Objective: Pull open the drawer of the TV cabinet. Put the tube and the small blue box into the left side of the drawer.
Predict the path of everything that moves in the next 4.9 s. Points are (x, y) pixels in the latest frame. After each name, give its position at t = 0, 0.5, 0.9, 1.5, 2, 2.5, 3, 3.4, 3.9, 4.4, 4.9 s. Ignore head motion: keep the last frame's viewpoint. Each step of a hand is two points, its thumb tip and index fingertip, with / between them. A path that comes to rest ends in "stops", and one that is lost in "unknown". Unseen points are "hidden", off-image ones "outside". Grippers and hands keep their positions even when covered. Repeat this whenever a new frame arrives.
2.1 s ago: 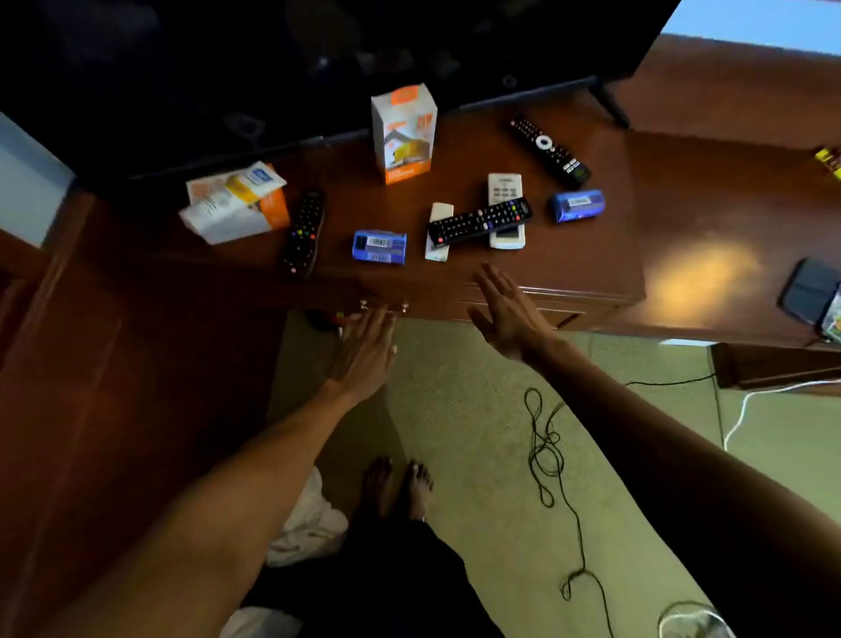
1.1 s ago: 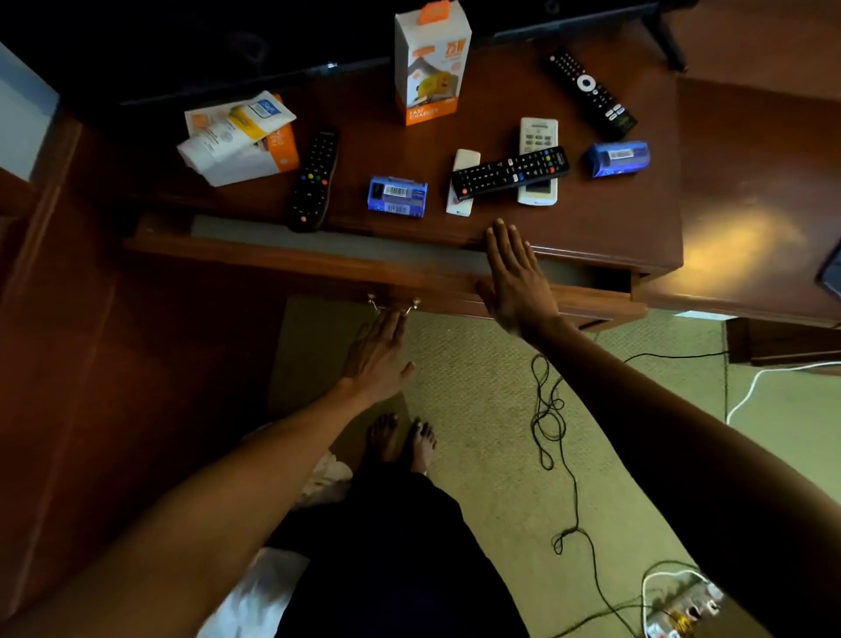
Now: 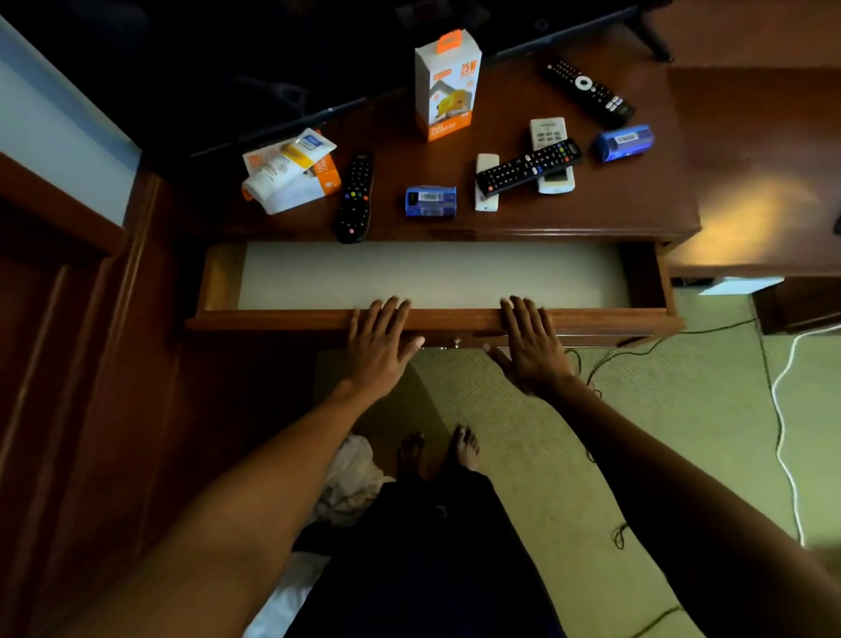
wooden drawer: (434, 289) (436, 301) (438, 311) stops
white and yellow tube: (288, 164) (288, 164) (288, 164) (293, 156) (271, 146) (243, 262) (269, 302) (271, 313) (250, 309) (235, 308) (241, 311)
small blue box: (431, 201) (431, 201) (431, 201) (418, 202) (399, 201) (309, 281) (318, 298) (310, 315) (286, 322) (264, 327) (273, 325)
left hand: (418, 337)/(405, 301) (420, 364)/(407, 335) (371, 233)/(367, 224) (288, 185)/(265, 149) (260, 128)/(216, 96) (225, 245)/(214, 213) (260, 284)/(264, 264) (247, 285)/(262, 267) (224, 272)/(223, 249) (198, 279)/(193, 255) (199, 280)/(196, 256)
right hand: (488, 344)/(508, 302) (485, 381)/(511, 337) (446, 239)/(457, 230) (411, 218)/(409, 171) (394, 209)/(391, 169) (292, 295)/(290, 261) (302, 297)/(309, 279) (307, 323)/(307, 290) (291, 329)/(290, 298) (262, 340)/(264, 309) (273, 332)/(276, 301)

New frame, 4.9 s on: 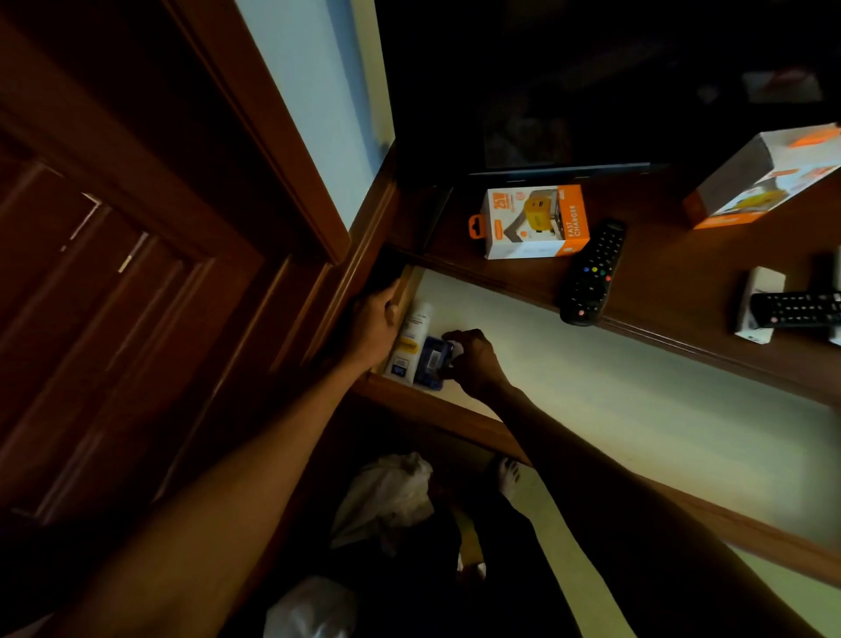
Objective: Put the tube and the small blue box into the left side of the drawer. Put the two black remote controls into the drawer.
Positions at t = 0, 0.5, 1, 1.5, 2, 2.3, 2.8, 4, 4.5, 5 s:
rounded black remote with colored buttons: (594, 272) (594, 272) (594, 272) (649, 278) (659, 275) (566, 319) (501, 367) (477, 365) (470, 363) (475, 339)
rectangular black remote: (802, 309) (802, 309) (802, 309) (821, 308) (792, 255) (685, 313) (580, 390) (508, 372) (503, 370) (522, 365)
left hand: (393, 304)/(395, 276) (420, 283)/(421, 261) (636, 323)/(593, 271) (661, 321)/(645, 263) (690, 238)/(679, 204) (586, 288)/(578, 258) (506, 350)/(504, 325) (482, 351)/(495, 314) (479, 346)/(484, 310) (658, 330)/(661, 321)
right hand: (439, 379)/(448, 342) (447, 371)/(460, 339) (699, 352)/(713, 329) (808, 334)/(799, 285) (813, 283)/(840, 216) (683, 320)/(700, 247) (565, 377)/(572, 329) (504, 387)/(525, 329) (499, 381)/(524, 329) (678, 364)/(685, 355)

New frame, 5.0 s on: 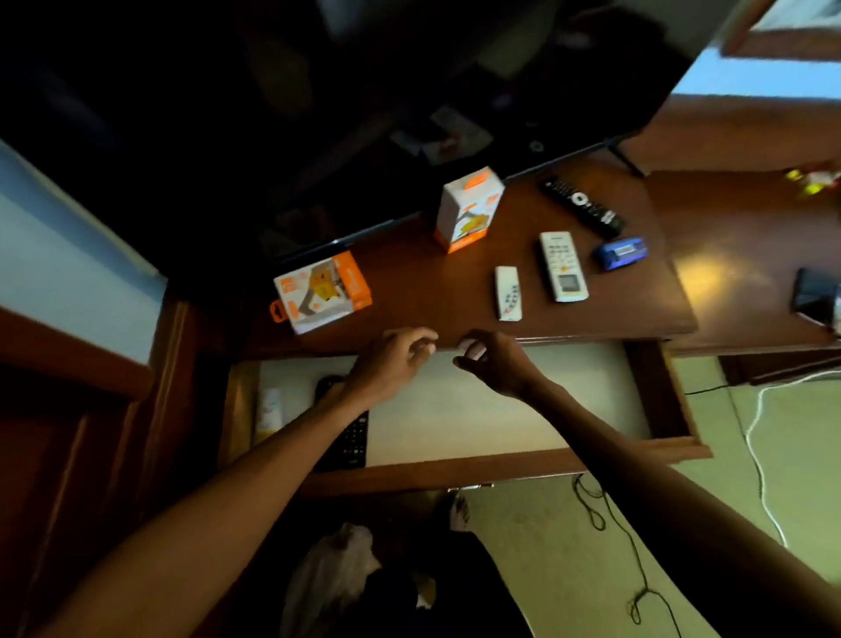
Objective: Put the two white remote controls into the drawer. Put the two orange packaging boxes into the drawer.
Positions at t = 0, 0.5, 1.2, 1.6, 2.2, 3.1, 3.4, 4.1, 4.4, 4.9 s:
small white remote: (509, 292) (512, 292) (483, 297) (412, 397) (403, 404) (385, 433) stops
white remote with display: (562, 266) (562, 263) (531, 286) (465, 366) (443, 397) (413, 419) stops
orange and white charger box: (322, 291) (322, 291) (322, 291) (322, 291) (322, 291) (322, 291) (322, 291) (327, 288) (370, 299) (411, 290)
left hand: (432, 345)/(435, 336) (531, 281)/(507, 251) (495, 294)/(488, 265) (423, 398)/(421, 364) (413, 408)/(403, 382) (377, 430)/(376, 401) (379, 428)/(381, 401) (325, 315)/(297, 289) (370, 322)/(351, 296) (414, 290)/(364, 259)
right hand: (457, 363)/(462, 354) (568, 275)/(589, 247) (529, 294)/(537, 260) (462, 391)/(467, 344) (437, 414)/(444, 378) (424, 443)/(418, 394) (422, 447)/(414, 396) (409, 343)/(412, 327) (427, 307)/(433, 284) (486, 229)/(498, 162)

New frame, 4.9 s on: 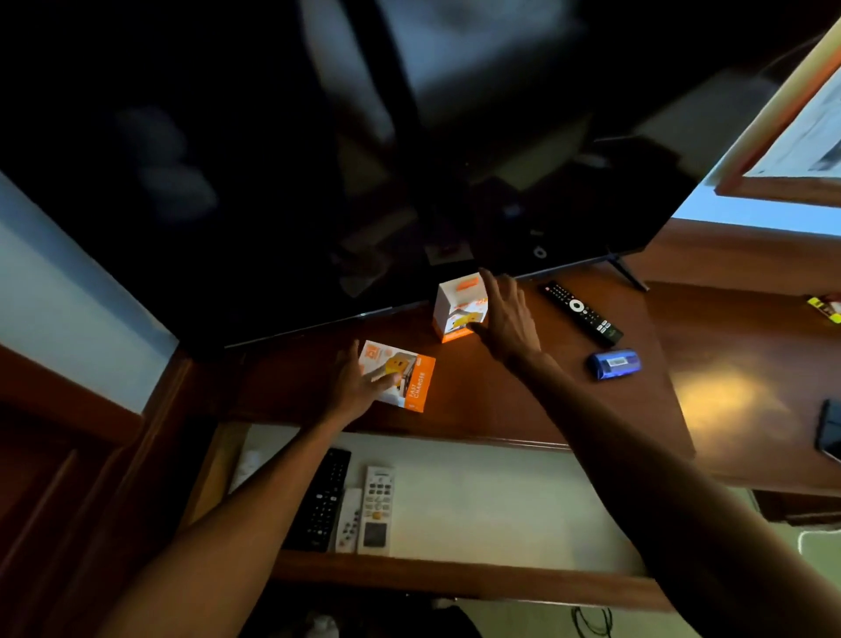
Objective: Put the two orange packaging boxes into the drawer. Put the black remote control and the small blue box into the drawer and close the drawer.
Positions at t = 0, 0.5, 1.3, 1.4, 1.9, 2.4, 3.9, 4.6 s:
orange and white charger box: (397, 376) (400, 379) (439, 477) (435, 498) (436, 507) (420, 514) stops
orange and white charger box: (461, 306) (461, 313) (512, 449) (508, 478) (492, 514) (475, 518) (461, 508) (461, 508)
left hand: (396, 378)/(356, 342) (403, 397)/(375, 351) (427, 492)/(447, 431) (425, 510)/(447, 448) (428, 515)/(434, 465) (415, 513)/(427, 468) (559, 384)/(560, 371) (586, 325)/(605, 301)
right hand: (470, 330)/(486, 273) (475, 319)/(475, 287) (520, 453)/(537, 426) (512, 479)/(527, 449) (496, 485)/(504, 484) (480, 502)/(483, 475) (610, 411)/(618, 393) (633, 368)/(616, 344)

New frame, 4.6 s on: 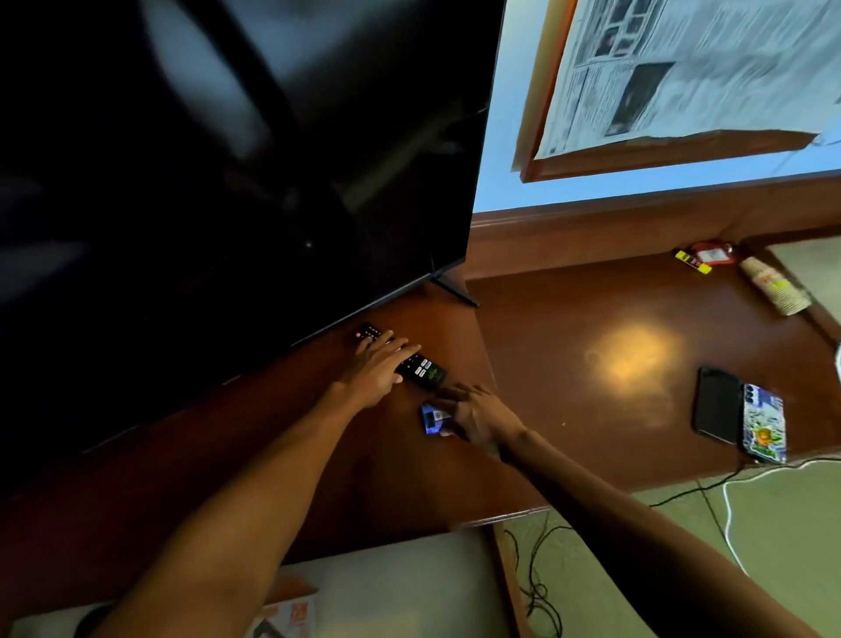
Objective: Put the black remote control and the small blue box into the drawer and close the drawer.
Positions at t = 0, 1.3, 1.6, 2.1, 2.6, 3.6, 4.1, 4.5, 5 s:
wooden drawer: (315, 599) (315, 599) (315, 599) (315, 599) (315, 599) (315, 599) (275, 607) (274, 590) (277, 554)
small blue box: (436, 418) (417, 633) (428, 611) (433, 614) (410, 618) outside outside hidden hidden
slim black remote with white ring: (401, 358) outside (366, 618) (358, 616) (340, 635) outside outside outside hidden
left hand: (397, 375)/(416, 340) outside/(343, 602) (374, 633)/(378, 572) (378, 614)/(367, 560) (361, 622)/(351, 553) outside outside outside outside/(161, 544)
right hand: (444, 423)/(426, 395) outside/(406, 595) (423, 620)/(428, 581) (424, 615)/(434, 577) outside/(417, 574) outside/(363, 620) outside outside (292, 620)/(275, 528)

